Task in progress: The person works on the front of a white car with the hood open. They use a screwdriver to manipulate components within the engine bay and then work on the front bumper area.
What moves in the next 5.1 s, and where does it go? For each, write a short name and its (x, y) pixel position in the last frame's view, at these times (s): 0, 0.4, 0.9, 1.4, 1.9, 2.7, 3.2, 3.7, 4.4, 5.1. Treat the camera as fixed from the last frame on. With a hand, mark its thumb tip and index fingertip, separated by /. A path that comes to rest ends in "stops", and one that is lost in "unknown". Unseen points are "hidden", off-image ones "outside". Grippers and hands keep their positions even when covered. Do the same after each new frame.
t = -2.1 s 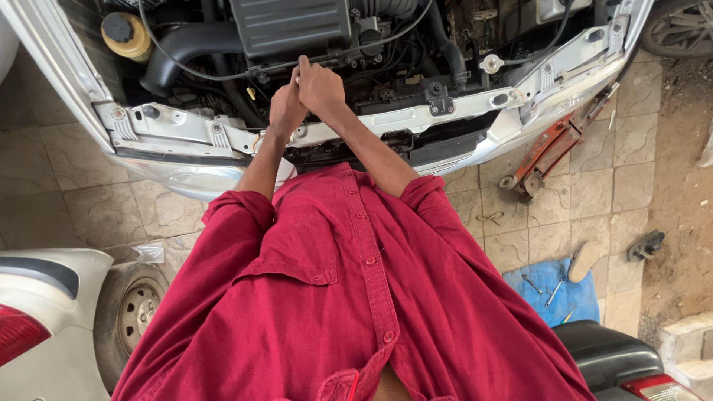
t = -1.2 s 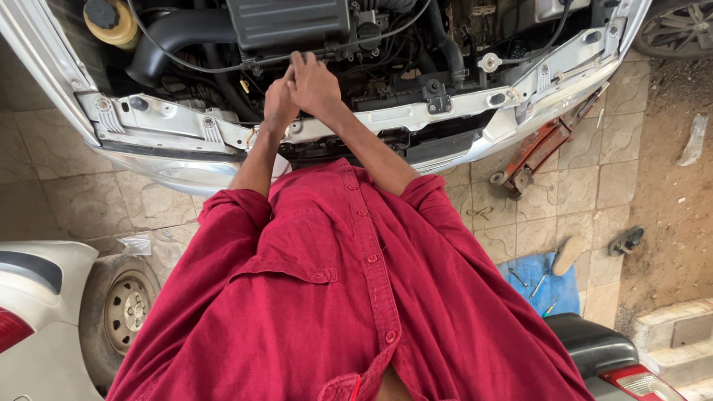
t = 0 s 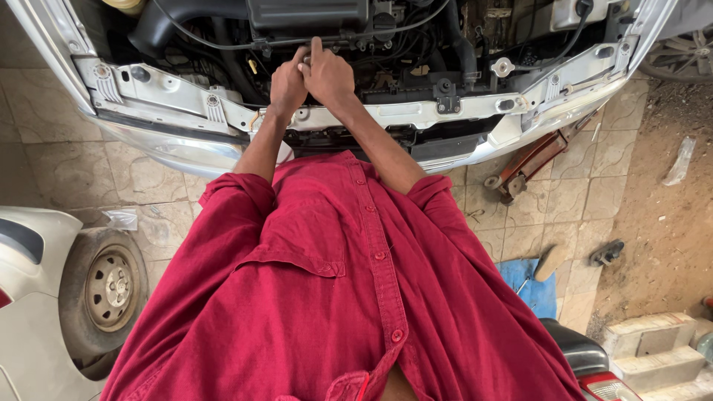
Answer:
screwdriver with amber handle: (306, 59) (302, 63) (305, 62) (308, 64) (310, 64) (313, 63) (379, 66) (392, 58) (382, 66) (380, 71)
left hand: (310, 67)/(310, 49) (312, 69)/(307, 52) (311, 71)/(310, 45) (314, 70)/(312, 56) (313, 67)/(314, 53) (314, 77)/(305, 48) (313, 80)/(310, 60) (333, 91)/(331, 72) (377, 77)/(373, 53) (372, 73)/(375, 57)
right hand: (301, 69)/(316, 49) (306, 69)/(309, 42) (305, 72)/(314, 41) (303, 71)/(315, 48) (304, 72)/(317, 57) (322, 69)/(325, 60) (392, 64)/(397, 61) (401, 53)/(407, 46) (376, 64)/(382, 57) (371, 71)/(382, 66)

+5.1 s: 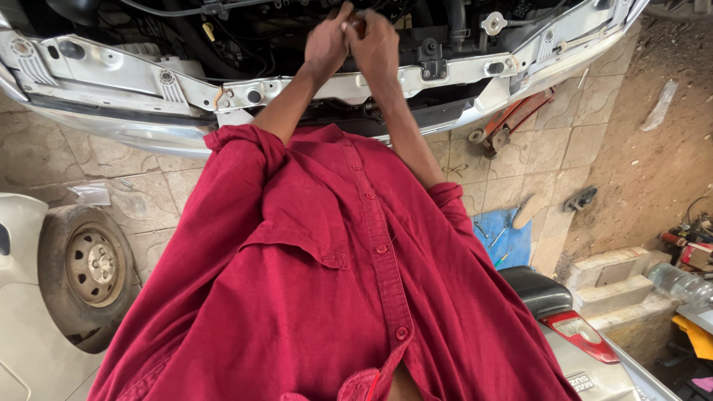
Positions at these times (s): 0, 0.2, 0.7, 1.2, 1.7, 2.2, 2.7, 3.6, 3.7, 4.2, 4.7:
screwdriver with amber handle: (355, 23) (357, 4) (358, 2) outside outside outside (338, 0) outside (335, 6) stops
left hand: (347, 24)/(349, 3) (350, 16)/outside (355, 9)/(350, 3) (350, 5)/outside outside (350, 6)/outside (346, 11)/outside (344, 9)/outside (342, 9)/outside (336, 13)/outside (340, 17)/outside
right hand: (345, 25)/(358, 18) (352, 5)/outside (355, 2)/outside (347, 1)/outside (347, 2)/outside (352, 7)/outside (343, 7)/outside (333, 11)/(347, 1) (335, 11)/outside (332, 19)/(346, 10) (334, 16)/(336, 5)

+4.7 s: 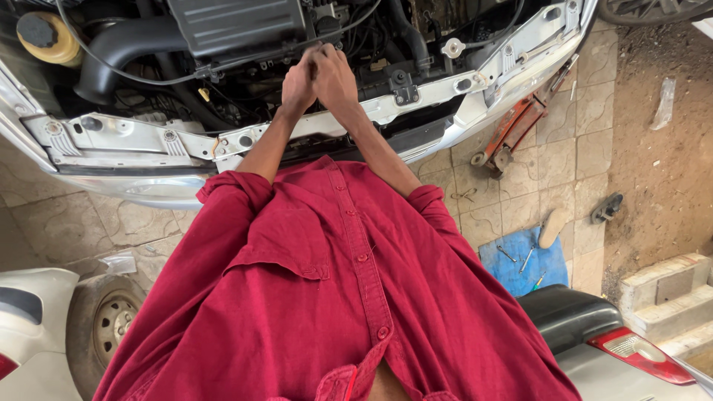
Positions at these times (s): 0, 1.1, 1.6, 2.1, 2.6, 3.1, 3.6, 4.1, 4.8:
screwdriver with amber handle: (314, 62) (316, 64) (320, 63) (320, 64) (321, 60) (316, 60) (331, 89) (335, 96) (317, 110)
left hand: (321, 70)/(317, 47) (321, 72)/(315, 57) (320, 68)/(319, 63) (321, 71)/(321, 64) (322, 66)/(314, 61) (320, 73)/(320, 62) (339, 98)/(338, 85) (340, 104)/(339, 89) (323, 119)/(316, 101)
right hand: (314, 69)/(315, 61) (315, 72)/(325, 60) (314, 67)/(327, 67) (315, 65)/(329, 66) (312, 64)/(326, 63) (311, 68)/(325, 57) (336, 100)/(334, 83) (334, 104)/(344, 93) (315, 115)/(321, 105)

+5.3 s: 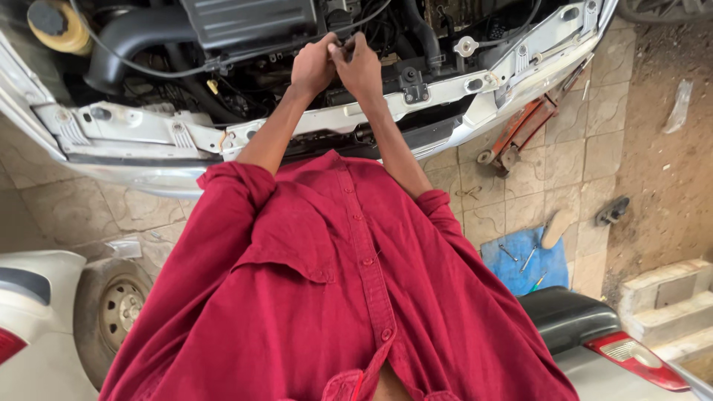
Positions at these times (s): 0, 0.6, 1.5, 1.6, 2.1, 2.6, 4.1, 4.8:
screwdriver with amber handle: (340, 47) (339, 30) (329, 37) (330, 38) (327, 39) (329, 44) (322, 86) (345, 87)
left hand: (335, 53)/(334, 45) (329, 42)/(326, 31) (329, 51)/(330, 30) (327, 49)/(334, 28) (330, 52)/(330, 39) (332, 53)/(328, 42) (278, 90)/(272, 93) (285, 92)/(271, 66)
right hand: (333, 50)/(348, 50) (334, 33)/(350, 30) (335, 44)/(338, 33) (331, 40)/(335, 25) (332, 45)/(335, 38) (333, 47)/(338, 39) (352, 64)/(351, 66) (366, 87)/(366, 84)

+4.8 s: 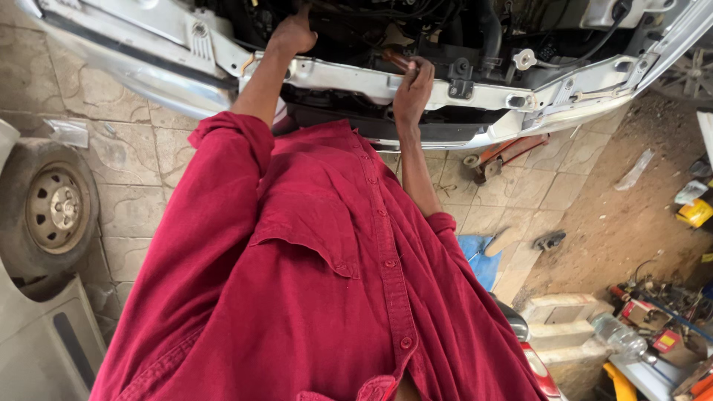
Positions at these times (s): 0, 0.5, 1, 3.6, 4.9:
screwdriver with amber handle: (390, 56) (363, 35) (351, 27) (332, 0) (327, 4)
left hand: (314, 32)/outside (326, 38)/(326, 9) (344, 18)/(347, 19) (331, 6)/(331, 2) (329, 13)/outside
right hand: (413, 65)/(413, 61) (378, 44)/(382, 40) (357, 37)/(362, 28) outside/(348, 1) (333, 15)/outside

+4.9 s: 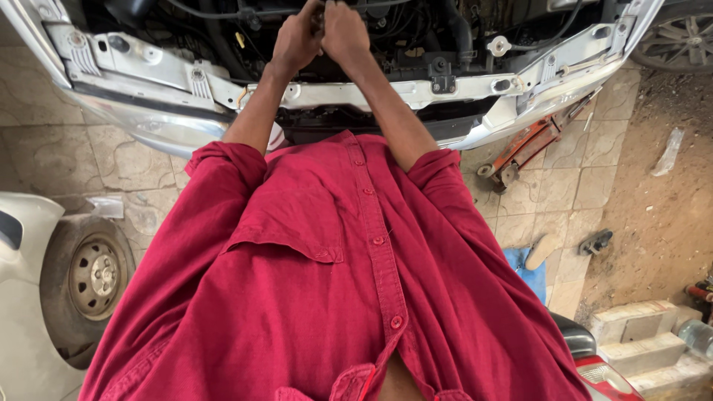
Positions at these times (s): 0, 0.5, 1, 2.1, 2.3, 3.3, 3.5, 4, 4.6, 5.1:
screwdriver with amber handle: (319, 20) (312, 15) (312, 14) (313, 12) (312, 13) (310, 17) (310, 14) (306, 10) (307, 12) (310, 17)
left hand: (321, 25)/(324, 2) (319, 25)/(316, 1) (318, 17)/outside (317, 17)/(318, 5) (316, 14)/(318, 9) (316, 21)/(315, 5) (313, 22)/(311, 6) (310, 17)/(307, 6) (311, 19)/(309, 9) (316, 19)/(312, 14)
right hand: (326, 31)/(330, 10) (319, 24)/outside (313, 17)/(316, 4) (321, 18)/outside (310, 14)/outside (318, 11)/(320, 4) (317, 17)/(314, 6) (315, 17)/(317, 5) (309, 19)/(318, 4) (306, 21)/(323, 12)

